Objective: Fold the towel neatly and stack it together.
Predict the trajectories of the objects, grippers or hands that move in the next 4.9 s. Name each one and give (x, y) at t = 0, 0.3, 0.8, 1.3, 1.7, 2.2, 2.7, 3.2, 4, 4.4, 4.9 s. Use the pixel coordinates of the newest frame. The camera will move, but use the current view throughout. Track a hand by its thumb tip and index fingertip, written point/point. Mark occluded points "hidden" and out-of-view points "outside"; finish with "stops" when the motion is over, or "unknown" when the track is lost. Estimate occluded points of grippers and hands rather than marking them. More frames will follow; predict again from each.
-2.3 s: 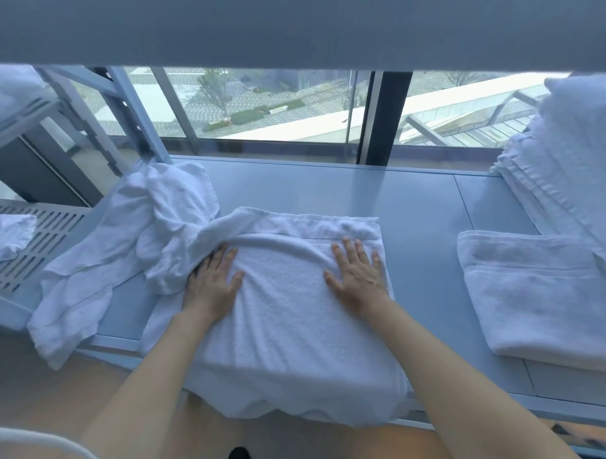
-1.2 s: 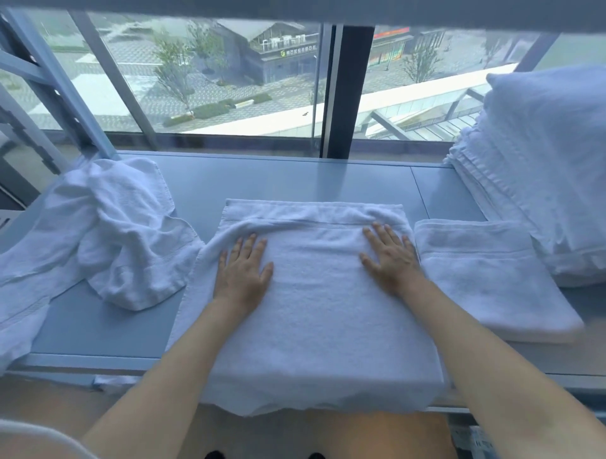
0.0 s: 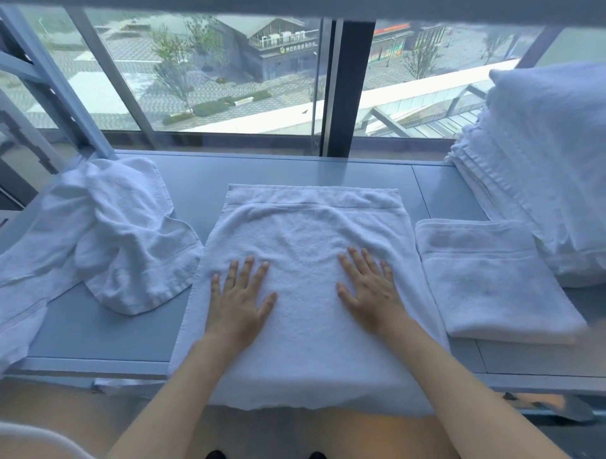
white terry hand towel: (311, 293) (306, 286) (306, 292) (310, 295) (310, 298) (312, 302) (308, 325) outside outside outside outside
left hand: (271, 293)/(262, 260) (271, 262)/(262, 235) (266, 268)/(259, 242) (287, 353)/(279, 312) (265, 356)/(263, 319) (244, 380)/(245, 335) (218, 377)/(235, 356) outside outside outside outside
right hand: (340, 284)/(344, 253) (338, 254)/(342, 229) (364, 302)/(363, 272) (329, 325)/(324, 291) (340, 346)/(334, 310) (373, 386)/(369, 329) (405, 387)/(395, 348) outside outside outside outside

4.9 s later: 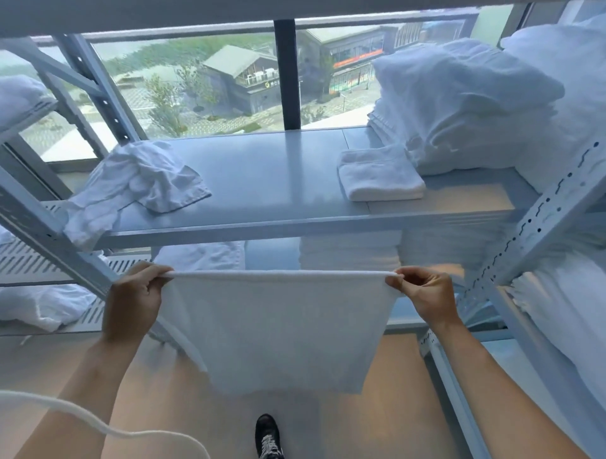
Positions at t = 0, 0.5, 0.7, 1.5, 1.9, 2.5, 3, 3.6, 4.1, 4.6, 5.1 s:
white terry hand towel: (282, 326) (253, 237) (254, 220) (275, 216) (266, 217) (252, 214) (248, 214) (243, 215) (242, 215) (261, 213) (269, 213)
left hand: (161, 279)/(171, 271) (159, 220)/(174, 209) (159, 212)/(177, 193) (207, 186)/(218, 180) (193, 195)/(201, 189) (257, 205)/(258, 193) (252, 206)/(256, 193) (250, 207)/(251, 191) (249, 207)/(251, 192) (268, 210)/(268, 195) (246, 191)/(243, 179)
right hand: (387, 281)/(393, 276) (349, 210)/(351, 210) (345, 191)/(347, 190) (333, 173)/(332, 173) (328, 180)/(327, 179) (324, 184)/(326, 181) (331, 181)/(332, 180) (320, 187)/(313, 184) (329, 185)/(325, 183) (284, 203)/(288, 187) (289, 190)/(292, 174)

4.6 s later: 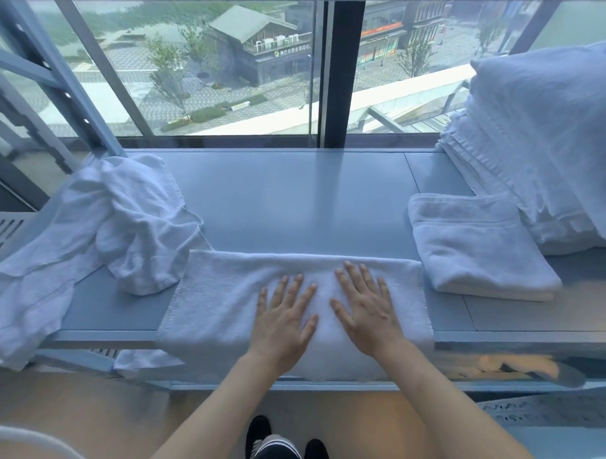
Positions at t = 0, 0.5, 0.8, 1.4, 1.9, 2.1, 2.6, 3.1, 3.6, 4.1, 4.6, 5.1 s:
white terry hand towel: (298, 312) (308, 302) (303, 287) (306, 277) (310, 272) (310, 267) (305, 242) (305, 241) (305, 239) (298, 250) (309, 240) (309, 251)
left hand: (313, 313)/(311, 280) (274, 264)/(269, 238) (271, 238)/(267, 217) (283, 284)/(275, 257) (286, 282)/(277, 254) (285, 259)/(276, 234) (283, 231)/(280, 212) (288, 310)/(297, 296) (208, 302)/(234, 285) (165, 306)/(195, 280) (193, 305)/(217, 278) (174, 331)/(205, 303)
right hand: (335, 299)/(341, 266) (341, 268)/(345, 239) (333, 243)/(338, 219) (338, 217)/(340, 197) (368, 294)/(369, 263) (360, 269)/(362, 241) (352, 235)/(355, 213) (332, 313)/(321, 287) (404, 302)/(375, 277) (390, 327)/(375, 315) (436, 293)/(420, 282) (433, 331)/(419, 327)

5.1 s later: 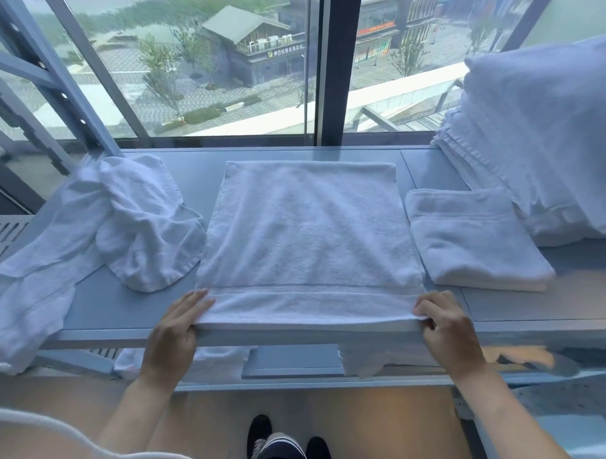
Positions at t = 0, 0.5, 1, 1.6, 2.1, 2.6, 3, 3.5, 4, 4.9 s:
white terry hand towel: (311, 246) (310, 248) (296, 254) (311, 266) (312, 266) (312, 269) (310, 271) (314, 280) (306, 283) (311, 297)
left hand: (178, 327)/(208, 299) (267, 268)/(268, 243) (235, 261)/(224, 240) (250, 271)/(247, 256) (260, 274)/(247, 244) (259, 285)/(241, 253) (276, 254)/(269, 227) (279, 276)/(271, 247) (268, 303)/(261, 269) (263, 342)/(251, 300)
right hand: (434, 321)/(419, 318) (345, 266)/(333, 248) (329, 267)/(331, 240) (349, 285)/(350, 260) (364, 265)/(365, 240) (369, 273)/(369, 246) (358, 256)/(363, 231) (366, 277)/(369, 248) (362, 299)/(363, 271) (370, 347)/(364, 290)

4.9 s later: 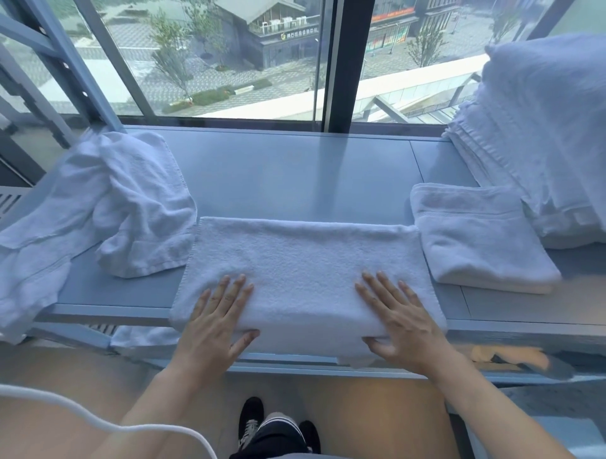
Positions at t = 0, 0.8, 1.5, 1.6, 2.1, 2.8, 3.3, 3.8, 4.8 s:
white terry hand towel: (308, 286) (296, 317) outside outside (300, 433) (304, 295) (293, 251) (296, 256) (301, 232)
left hand: (256, 328)/(246, 285) (182, 339)/(196, 334) outside outside (140, 402)/(172, 382) (173, 256)/(199, 237) (252, 262)/(262, 242) (284, 325)/(281, 277) (210, 158)/(227, 160)
right hand: (364, 339)/(362, 282) (412, 348)/(388, 328) outside outside (471, 415)/(441, 394) (421, 247)/(415, 243) (338, 267)/(339, 242) (317, 329)/(321, 268) (397, 170)/(397, 175)

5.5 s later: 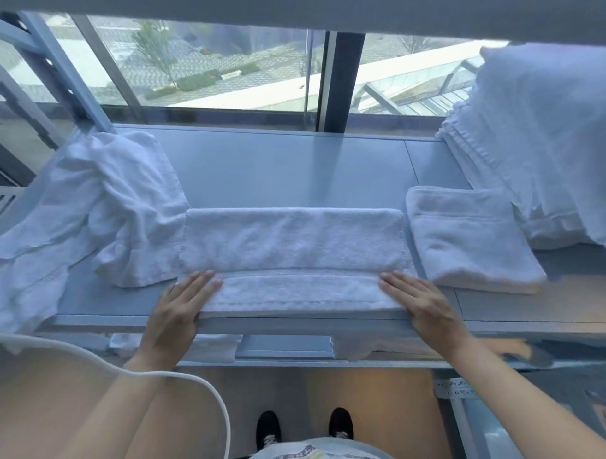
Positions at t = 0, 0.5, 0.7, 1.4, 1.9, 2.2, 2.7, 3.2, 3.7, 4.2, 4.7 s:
white terry hand towel: (296, 262) (294, 262) (293, 260) (303, 250) (295, 258) (293, 278) (301, 279) (300, 284) (297, 297) (336, 423) outside
left hand: (189, 306)/(215, 281) (286, 262)/(287, 235) (262, 262)/(263, 236) (250, 258)/(249, 233) (264, 290)/(251, 262) (273, 275)/(269, 245) (281, 284)/(277, 249) (278, 343)/(275, 294) (281, 338)/(279, 308) outside/(306, 432) outside
right hand: (419, 298)/(385, 280) (294, 276)/(294, 242) (337, 243)/(344, 217) (332, 248)/(335, 222) (303, 252)/(318, 228) (301, 264)/(297, 232) (310, 280)/(305, 246) (313, 335)/(309, 286) (318, 341)/(318, 301) (410, 441)/(389, 426) outside

